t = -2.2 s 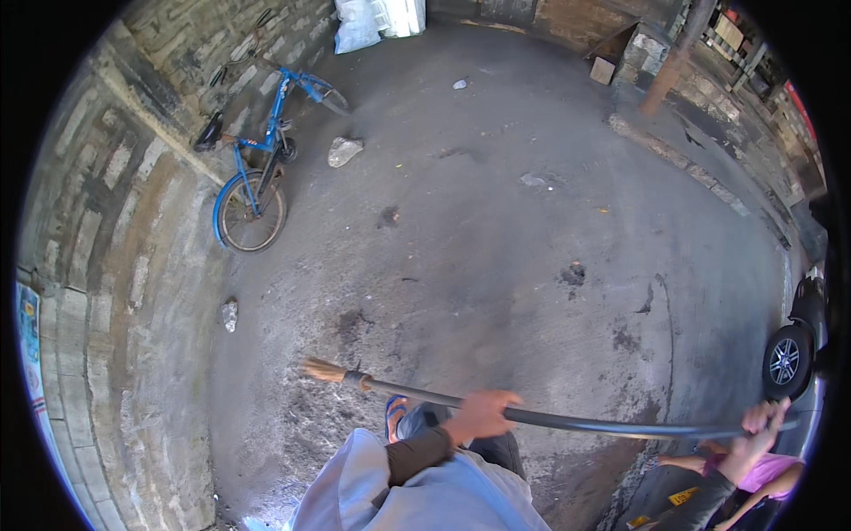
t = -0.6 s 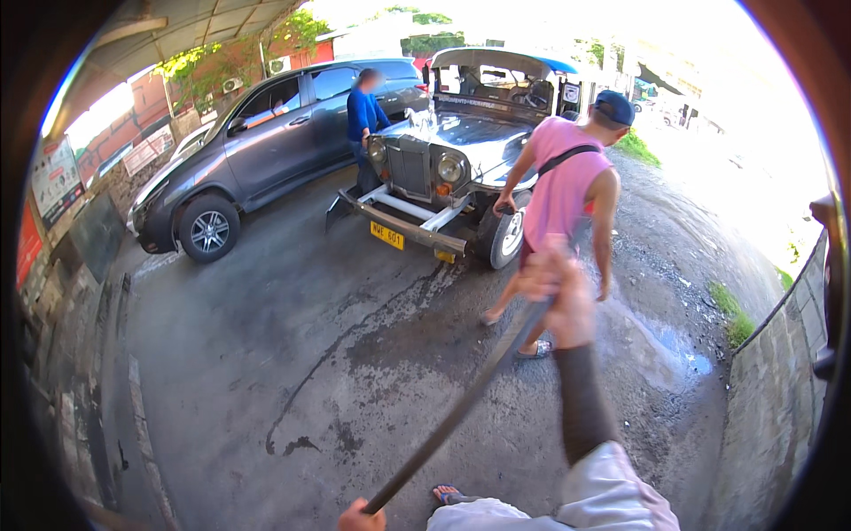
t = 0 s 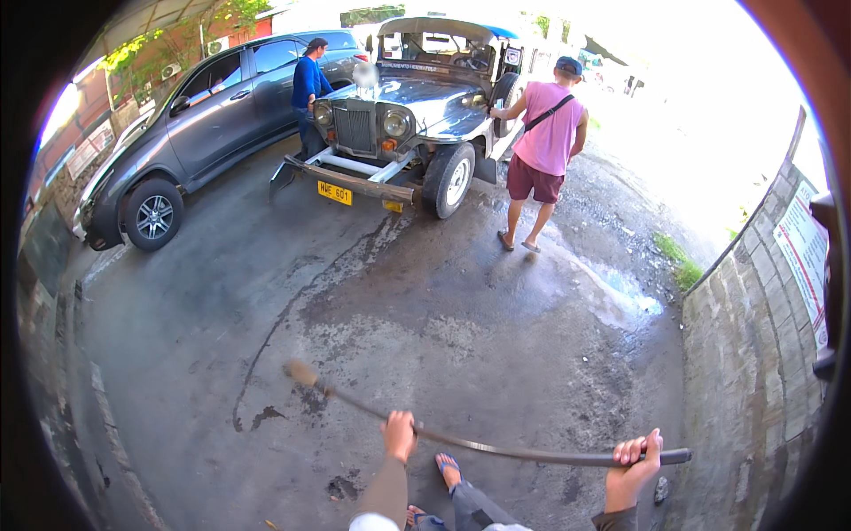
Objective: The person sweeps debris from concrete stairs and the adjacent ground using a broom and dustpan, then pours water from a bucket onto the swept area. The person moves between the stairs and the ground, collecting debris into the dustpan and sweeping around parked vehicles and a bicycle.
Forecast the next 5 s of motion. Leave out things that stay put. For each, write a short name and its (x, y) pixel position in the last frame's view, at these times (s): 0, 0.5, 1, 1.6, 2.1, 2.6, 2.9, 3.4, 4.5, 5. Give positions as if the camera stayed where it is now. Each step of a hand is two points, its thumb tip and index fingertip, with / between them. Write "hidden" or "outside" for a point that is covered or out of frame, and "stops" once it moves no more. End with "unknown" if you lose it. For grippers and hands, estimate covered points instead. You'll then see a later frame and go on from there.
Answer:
long-handled broom: (423, 433) outside (393, 433) (466, 526) (282, 429) outside (241, 466) (234, 507) outside outside
left hand: (420, 424)/(413, 427) outside (435, 435)/(434, 434) outside (320, 426)/(316, 423) outside (282, 452)/(275, 449) (286, 502)/(280, 497) outside outside
right hand: (668, 429)/(651, 446) (639, 336)/(638, 351) (679, 408)/(673, 423) (523, 410)/(528, 427) (511, 396)/(506, 408) (346, 392)/(355, 406) (461, 333)/(459, 345) (284, 368)/(285, 386) (383, 479)/(386, 491) outside

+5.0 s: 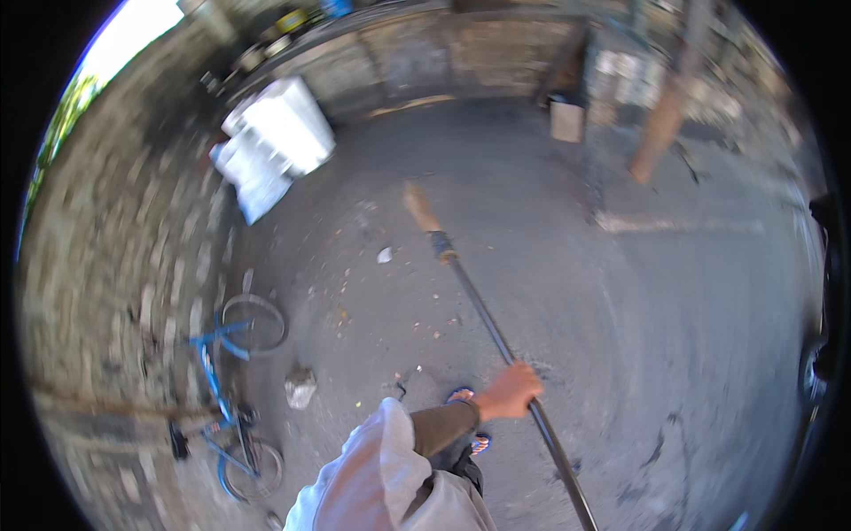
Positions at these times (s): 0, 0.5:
long-handled broom: (507, 356) (430, 423)
left hand: (527, 404)/(527, 398) (503, 431)/(504, 426)

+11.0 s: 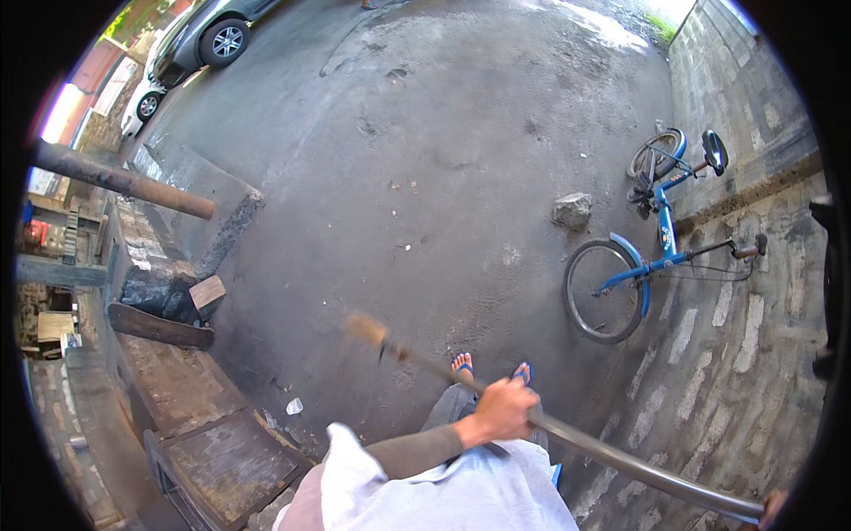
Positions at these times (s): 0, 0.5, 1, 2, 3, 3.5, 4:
long-handled broom: (485, 393) (526, 324) (567, 171) (451, 180) (279, 158) (246, 181) (240, 209)
left hand: (527, 422)/(522, 412) (524, 343)/(519, 341) (588, 210)/(584, 203) (487, 199)/(488, 196) (326, 161)/(328, 162) (298, 190)/(289, 184) (289, 208)/(279, 200)

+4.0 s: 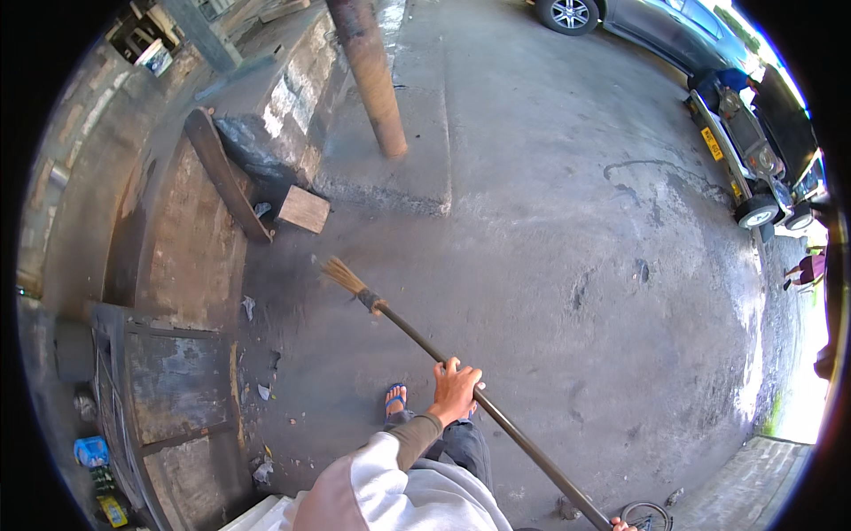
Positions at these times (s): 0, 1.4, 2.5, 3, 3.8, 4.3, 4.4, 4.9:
long-handled broom: (441, 361) (292, 391) (461, 89) outside outside outside outside outside
left hand: (474, 397)/(477, 380) (336, 392)/(332, 383) (436, 130)/(435, 115) outside outside outside outside outside
right hand: outside (510, 526)/(519, 529) (624, 233)/(616, 235) (587, 287)/(582, 290) (559, 60)/(559, 63) (506, 38)/(506, 41) (495, 31)/(495, 33) outside

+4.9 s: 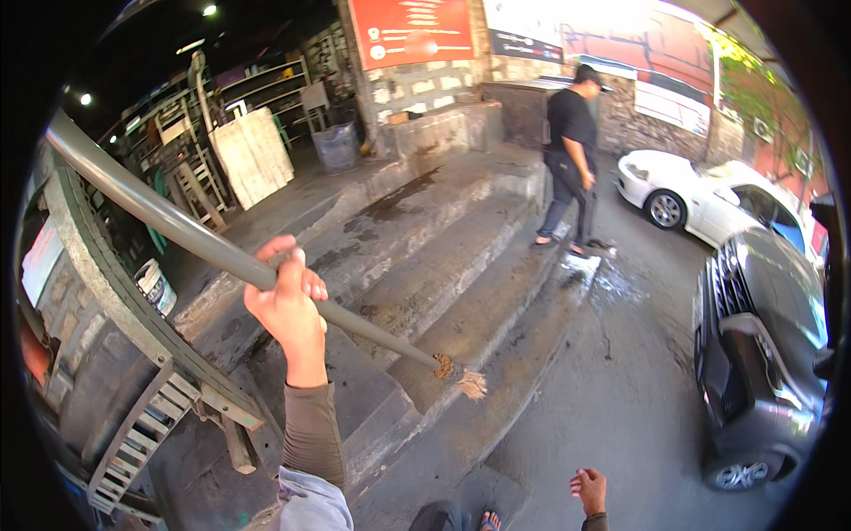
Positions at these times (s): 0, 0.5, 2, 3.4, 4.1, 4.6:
long-handled broom: (299, 295) (296, 164) (127, 176) (131, 202) (93, 250) (119, 280)
black water dipper: hidden hidden (133, 175) (116, 259) (134, 271) (113, 262)
left hand: (296, 252)/(289, 242) (290, 138)/(285, 136) (111, 177)/(109, 182) (116, 174)/(123, 179) (71, 245)/(78, 254) (95, 267)/(103, 256)
right hand: (582, 473)/(577, 475) (537, 304)/(535, 308) (274, 185)/(276, 187) (157, 283)/(155, 283) (167, 291)/(166, 292) (157, 274)/(157, 272)

